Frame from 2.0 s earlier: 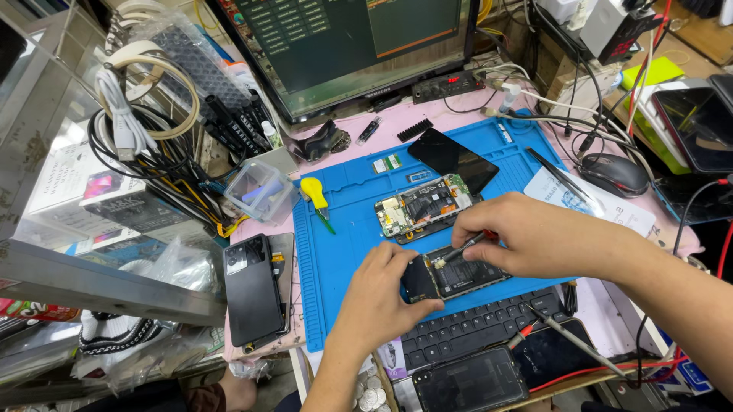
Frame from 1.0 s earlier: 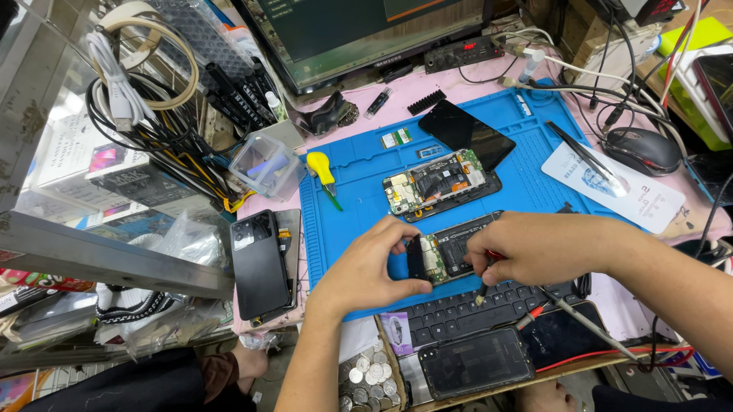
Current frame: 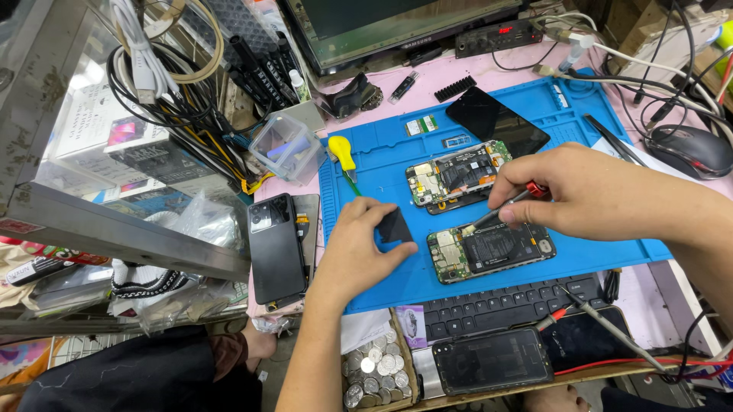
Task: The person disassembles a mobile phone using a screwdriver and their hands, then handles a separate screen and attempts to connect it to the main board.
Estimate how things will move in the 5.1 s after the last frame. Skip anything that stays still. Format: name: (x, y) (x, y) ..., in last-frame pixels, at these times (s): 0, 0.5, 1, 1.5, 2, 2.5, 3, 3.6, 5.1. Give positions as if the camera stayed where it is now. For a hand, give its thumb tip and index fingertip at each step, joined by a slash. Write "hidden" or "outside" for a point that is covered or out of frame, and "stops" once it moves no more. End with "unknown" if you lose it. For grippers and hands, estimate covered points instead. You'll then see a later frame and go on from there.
opened smartphone with black battery and cracked screen: (490, 246) (490, 246) (484, 248) (490, 249) (494, 249) (497, 248) (499, 248) (497, 246) (509, 252)
silver screwdriver with red cap: (500, 208) (475, 214) (371, 213) (367, 223) stops
left hand: (411, 251)/(394, 209) (436, 243)/(436, 229) (348, 246)/(342, 244) (360, 254)/(350, 247) (366, 254)/(356, 239) (463, 283)/(457, 262) (465, 285)/(463, 264) (473, 288)/(456, 256) (478, 283)/(474, 263)
right hand: (498, 222)/(492, 208) (478, 225)/(473, 212) (507, 273)/(474, 220) (518, 282)/(485, 222) (534, 253)/(510, 223) (535, 257)/(510, 223) (534, 257)/(512, 224) (533, 255)/(510, 223) (706, 344)/(702, 321)

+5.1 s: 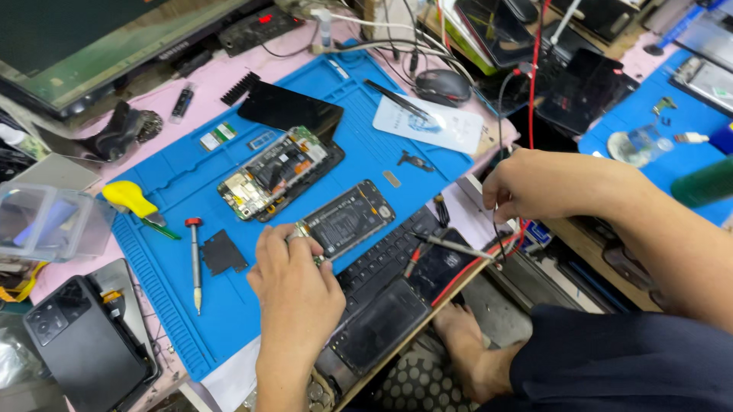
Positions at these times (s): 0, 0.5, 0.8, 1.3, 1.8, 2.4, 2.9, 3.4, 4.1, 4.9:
black charging cable with red-trimmed plug: (499, 212) (528, 142) (493, 125) (487, 123) (491, 129) (469, 200) (436, 211) (428, 242) (425, 240) (422, 231)
left hand: (327, 266)/(316, 250) (323, 270)/(312, 254) (323, 267)/(312, 251) (324, 266)/(312, 252) (324, 267)/(312, 252) (378, 245)/(336, 187) (382, 241)/(350, 182) (379, 255)/(347, 186) (387, 246)/(360, 179) (389, 241)/(358, 182)
right hand: (493, 224)/(487, 208) (545, 144)/(539, 132) (521, 86)/(523, 72) (514, 70)/(515, 65) (512, 69)/(513, 66) (420, 159)/(407, 153) (408, 181)/(405, 173) (400, 203)/(396, 197) (395, 209)/(401, 204) (389, 189)/(390, 179)

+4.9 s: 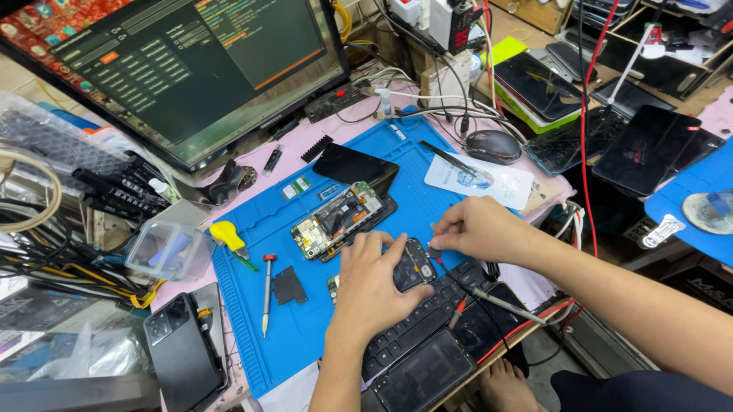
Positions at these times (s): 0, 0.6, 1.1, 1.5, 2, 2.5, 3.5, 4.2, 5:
opened smartphone with black battery and cracked screen: (399, 269) (374, 282) (373, 282) (371, 284) (365, 288) (396, 290) (370, 291) (424, 303) (378, 266)
black charging cable with red-trimmed plug: (464, 288) (458, 289) (458, 293) (455, 295) (469, 351) (462, 306) (476, 324) (468, 343) (473, 293)
left hand: (430, 295)/(405, 238) (326, 307)/(322, 284) (326, 306)/(323, 286) (323, 309)/(316, 286) (290, 313)/(289, 291) (284, 309)/(282, 292) (290, 308)/(289, 292) (285, 312)/(283, 297) (284, 313)/(283, 298)
right hand: (434, 246)/(436, 236) (426, 235)/(444, 241) (426, 235)/(445, 245) (421, 254)/(435, 243) (395, 315)/(350, 263) (429, 306)/(367, 262) (403, 309)/(364, 259) (451, 310)/(392, 272) (423, 284)/(382, 252)

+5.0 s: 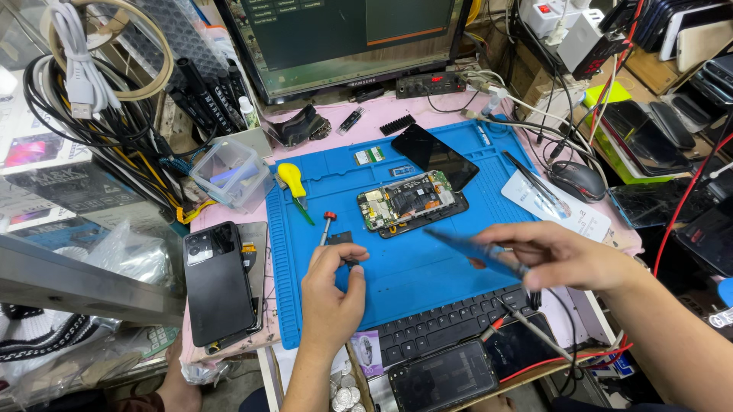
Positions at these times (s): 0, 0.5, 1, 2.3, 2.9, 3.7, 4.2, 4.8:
opened smartphone with black battery and cracked screen: (475, 253) (502, 216) (501, 213) (499, 218) stops
black charging cable with red-trimmed plug: (567, 311) (583, 297) (579, 295) (583, 300) stops
right hand: (528, 285)/(476, 241) (554, 222)/(488, 212) (546, 213)/(487, 212) (545, 221)/(485, 212) stops

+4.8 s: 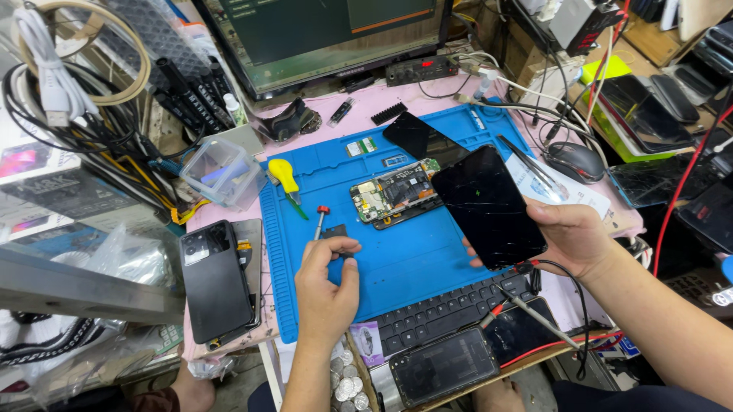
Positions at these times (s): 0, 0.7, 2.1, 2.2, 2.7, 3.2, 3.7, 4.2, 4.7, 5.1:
opened smartphone with black battery and cracked screen: (488, 208) (489, 202) (486, 208) (474, 212) (471, 208) (473, 210) (475, 222) stops
black charging cable with red-trimmed plug: (578, 286) (575, 281) (572, 290) (563, 298) (545, 293) stops
left hand: (349, 260)/(351, 244) (397, 278)/(375, 254) (384, 224)/(368, 166) (385, 222)/(370, 166) (387, 222)/(369, 168) (387, 222)/(369, 171) (386, 222)/(369, 172) (386, 222)/(368, 172) (385, 223)/(368, 173) (386, 224)/(390, 202)
right hand: (534, 207)/(473, 202) (532, 200)/(477, 193) (527, 207)/(469, 201) (514, 210)/(459, 201) (506, 206)/(454, 213) (513, 211)/(455, 209) (522, 234)/(454, 216) stops

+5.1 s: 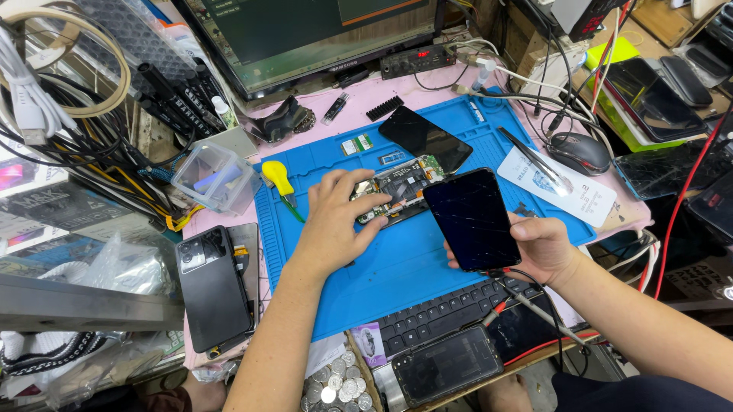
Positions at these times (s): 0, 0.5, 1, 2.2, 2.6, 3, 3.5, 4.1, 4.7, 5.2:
left hand: (384, 226)/(388, 203) (378, 224)/(402, 203) (377, 224)/(391, 194) (379, 222)/(384, 193) (379, 222)/(384, 193) (379, 222)/(384, 193) (377, 224)/(382, 195) (377, 221)/(382, 196) (386, 211)/(393, 186) (430, 247)/(405, 190)
right hand: (519, 233)/(453, 215) (518, 234)/(452, 214) (511, 231)/(452, 219) (512, 225)/(451, 221) (511, 221)/(451, 221) (511, 222)/(451, 220) (512, 229)/(450, 225) (514, 230)/(449, 228) (517, 230)/(452, 226) (516, 236)/(451, 231)

